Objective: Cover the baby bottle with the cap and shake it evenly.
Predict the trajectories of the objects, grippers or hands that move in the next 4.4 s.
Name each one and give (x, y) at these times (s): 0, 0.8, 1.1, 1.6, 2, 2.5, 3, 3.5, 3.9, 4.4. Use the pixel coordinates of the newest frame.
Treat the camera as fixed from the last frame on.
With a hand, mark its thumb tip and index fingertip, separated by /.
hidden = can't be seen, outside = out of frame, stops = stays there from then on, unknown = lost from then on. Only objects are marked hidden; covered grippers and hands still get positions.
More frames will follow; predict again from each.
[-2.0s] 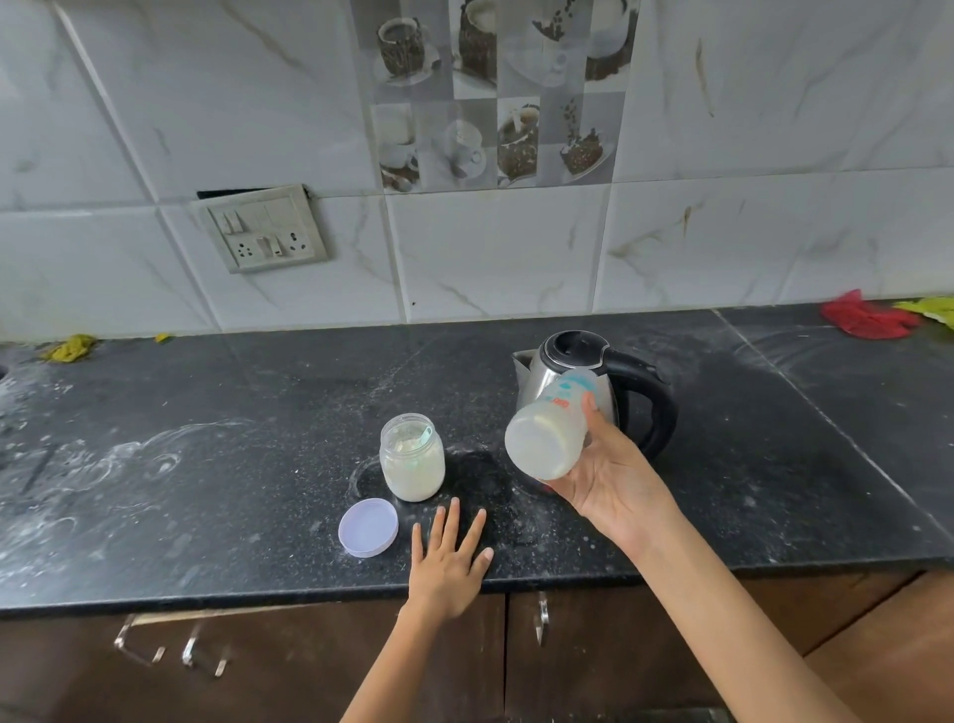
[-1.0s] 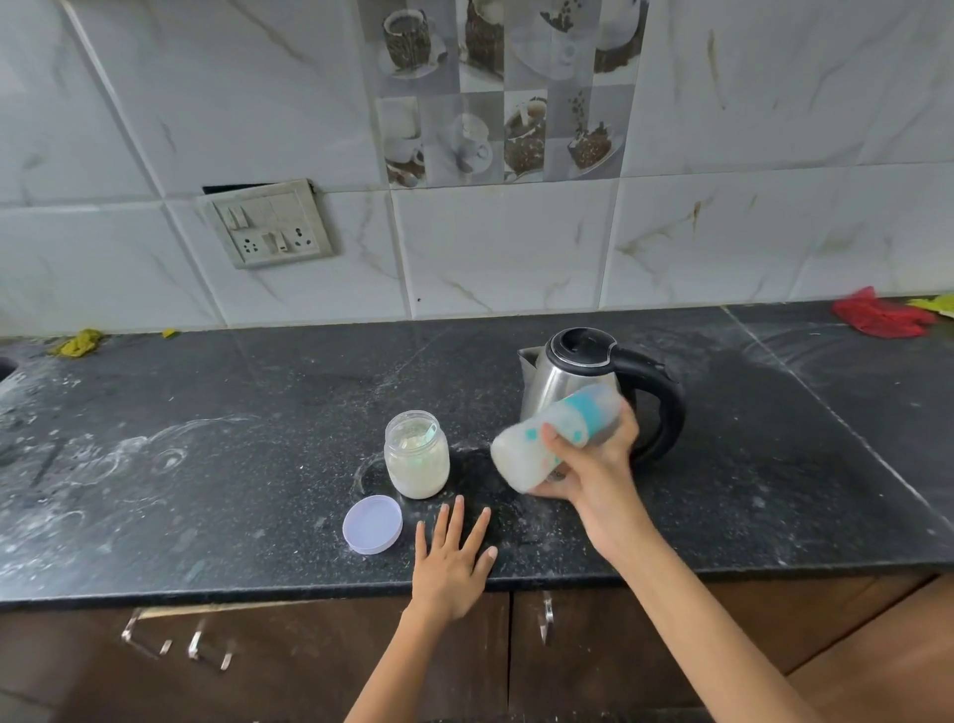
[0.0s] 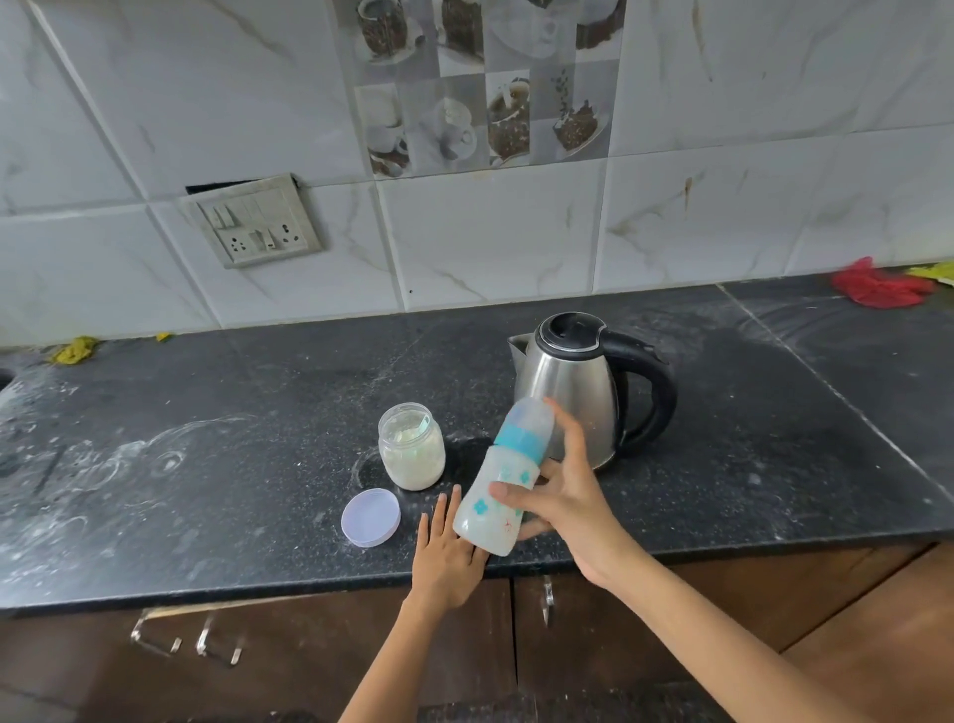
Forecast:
baby bottle with blue collar: (504, 479) (523, 441) (539, 428) (521, 458) (524, 458) (554, 468) (562, 454) (542, 433) (503, 476) (529, 444)
right hand: (496, 483)/(541, 399) (518, 443)/(558, 392) (516, 444)/(555, 391) (522, 452)/(557, 400) (548, 435)/(524, 405) (552, 432)/(529, 428) (545, 439)/(536, 427) (520, 452)/(570, 387) (498, 471)/(549, 400) (521, 453)/(567, 401)

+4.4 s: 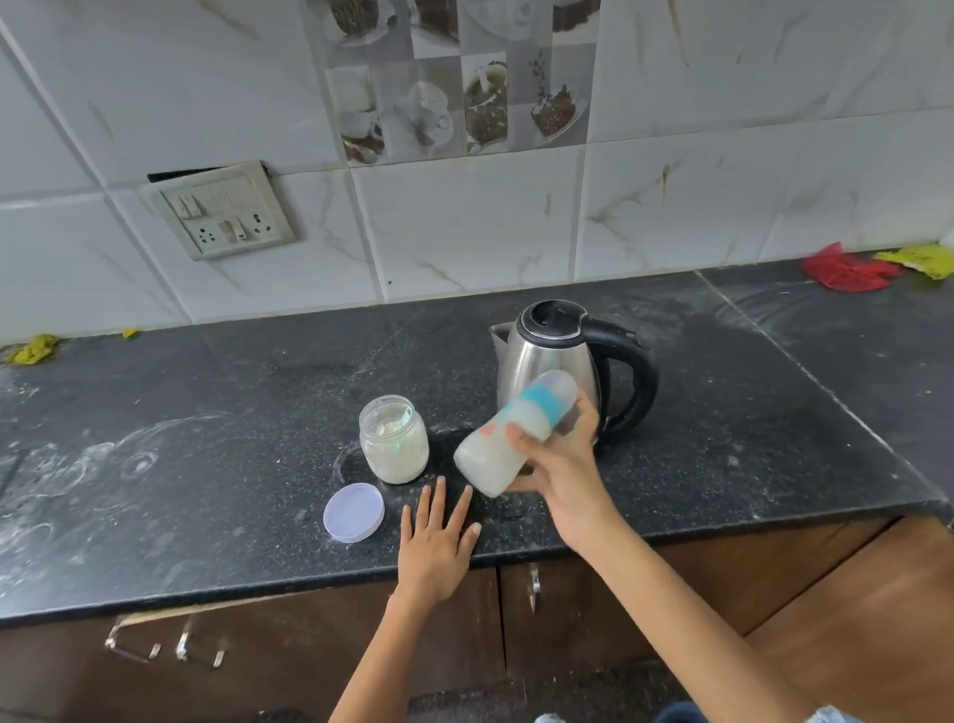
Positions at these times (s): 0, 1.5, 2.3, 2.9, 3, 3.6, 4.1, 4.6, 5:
baby bottle with blue collar: (513, 434) (507, 442) (492, 466) (520, 439) (488, 498) (494, 486) (529, 454) (564, 463) (567, 437)
right hand: (505, 443)/(550, 389) (506, 442)/(547, 389) (486, 476)/(522, 408) (510, 456)/(539, 400) (491, 489)/(516, 419) (503, 468)/(519, 418) (555, 438)/(522, 407) (560, 436)/(548, 428) (565, 444)/(607, 375)

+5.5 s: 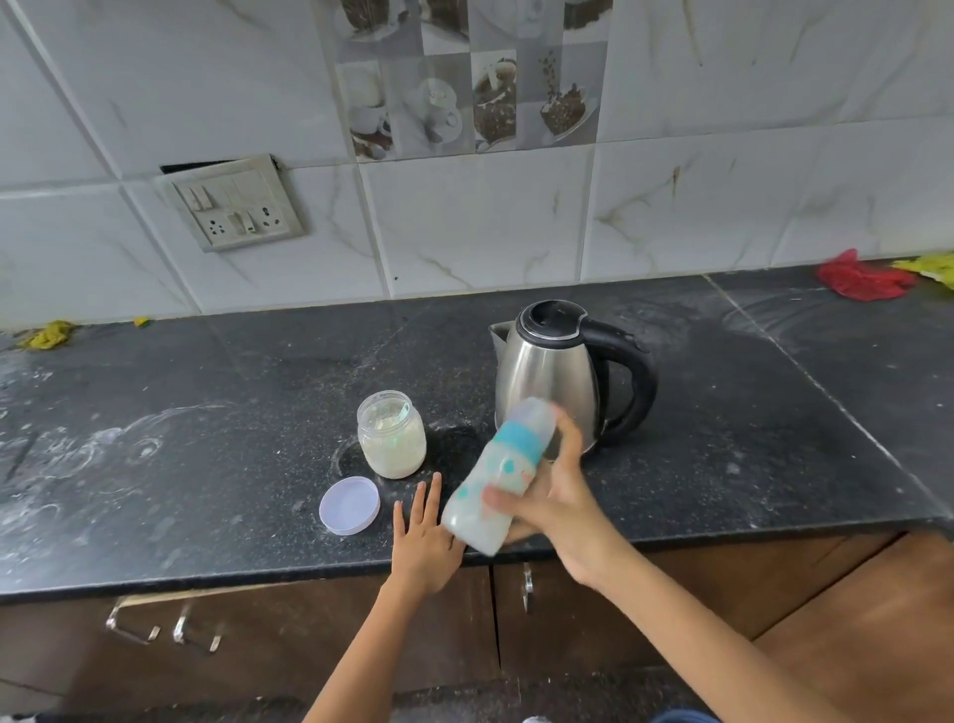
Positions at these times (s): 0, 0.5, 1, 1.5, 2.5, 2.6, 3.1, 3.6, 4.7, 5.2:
baby bottle with blue collar: (498, 479) (536, 423) (495, 478) (525, 434) (496, 462) (489, 482) (513, 449) (507, 457) (489, 473) (514, 471)
right hand: (485, 505)/(531, 412) (523, 441)/(565, 378) (504, 479)/(534, 395) (524, 445)/(557, 375) (496, 467)/(533, 397) (495, 473)/(528, 400) (510, 455)/(548, 396) (518, 447)/(551, 395) (498, 467)/(524, 409) (487, 494)/(523, 450)

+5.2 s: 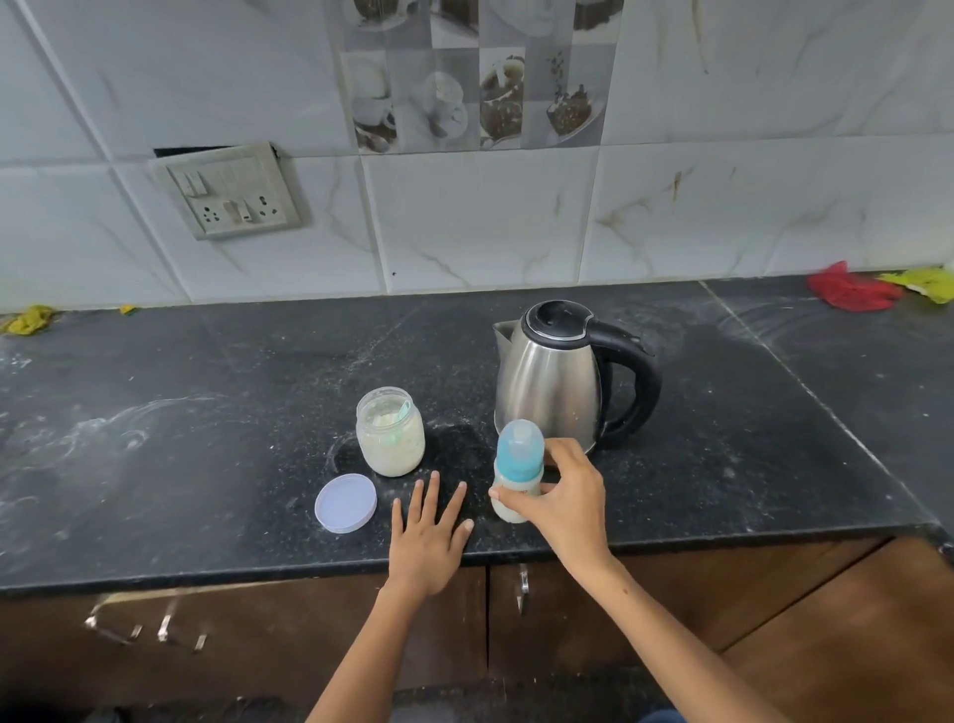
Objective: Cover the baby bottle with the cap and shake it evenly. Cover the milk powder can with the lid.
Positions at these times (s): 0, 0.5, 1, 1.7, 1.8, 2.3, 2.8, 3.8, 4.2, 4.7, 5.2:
round lavender lid: (346, 502) (346, 502) (347, 498) (399, 481) (402, 471) (409, 402) (374, 413) (368, 419) stops
glass jar of milk powder: (389, 432) (389, 432) (389, 432) (389, 432) (389, 432) (388, 429) (379, 447) stops
left hand: (467, 521)/(459, 475) (471, 516)/(454, 472) (390, 513)/(336, 468) (414, 502)/(385, 457) (415, 494)/(384, 446) (412, 428)/(370, 396) (387, 447)/(357, 419) (390, 447)/(353, 421) (387, 448)/(354, 421) stops
right hand: (490, 493)/(527, 450) (492, 500)/(536, 452) (427, 518)/(435, 489) (420, 459)/(403, 466) (422, 446)/(413, 453) (390, 408)/(422, 387) (357, 434)/(377, 399) (364, 434)/(380, 417) (356, 446)/(380, 401) (340, 437)/(381, 393) (344, 435)/(375, 387)

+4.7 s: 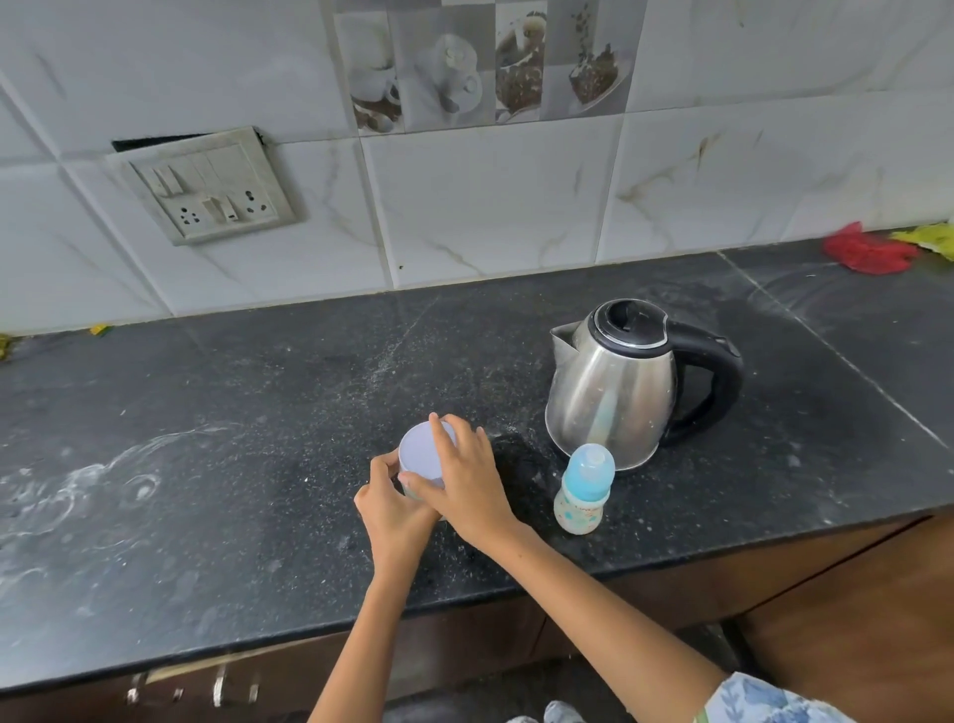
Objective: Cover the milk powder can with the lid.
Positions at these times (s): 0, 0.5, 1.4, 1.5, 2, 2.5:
baby bottle with blue collar: (584, 490) (584, 490) (583, 490) (575, 483) (506, 440) (506, 441)
left hand: (451, 485)/(409, 456) (448, 482)/(410, 461) (462, 468)/(412, 427) (458, 465)/(411, 424) (441, 472)/(413, 410) (431, 468)/(416, 400)
right hand: (400, 474)/(432, 416) (402, 470)/(425, 410) (587, 502)/(571, 454) (572, 489)/(558, 444) (505, 445)/(489, 403) (513, 439)/(486, 403)

